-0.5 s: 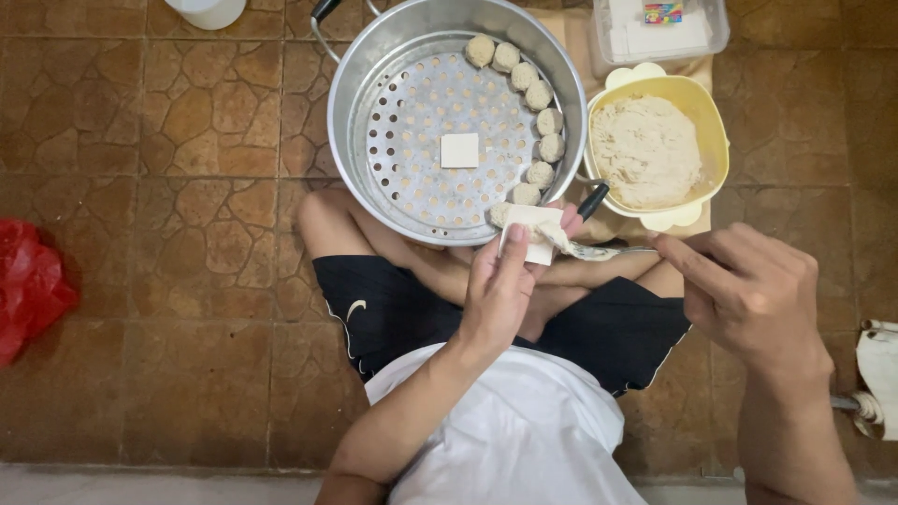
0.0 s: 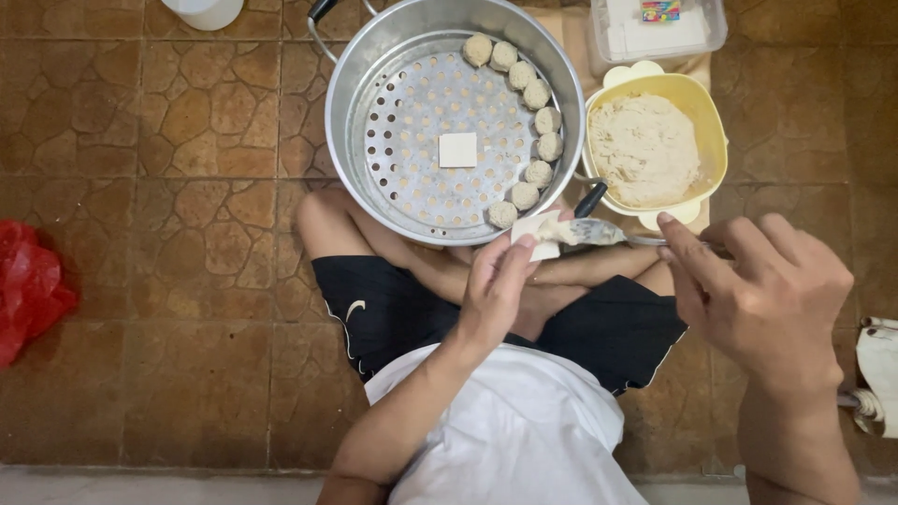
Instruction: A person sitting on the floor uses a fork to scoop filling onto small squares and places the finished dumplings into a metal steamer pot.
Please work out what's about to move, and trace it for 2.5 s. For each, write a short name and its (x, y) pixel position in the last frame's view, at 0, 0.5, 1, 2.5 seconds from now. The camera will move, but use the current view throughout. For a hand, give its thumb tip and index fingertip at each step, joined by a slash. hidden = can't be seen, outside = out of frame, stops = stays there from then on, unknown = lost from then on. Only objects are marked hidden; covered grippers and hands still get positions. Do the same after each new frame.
left hand: (526, 245)/(552, 238) (518, 229)/(544, 203) (515, 228)/(546, 228) (544, 246)/(573, 217)
right hand: (682, 226)/(673, 214) (679, 232)/(666, 236) (666, 244)/(658, 226) (704, 261)/(663, 237)

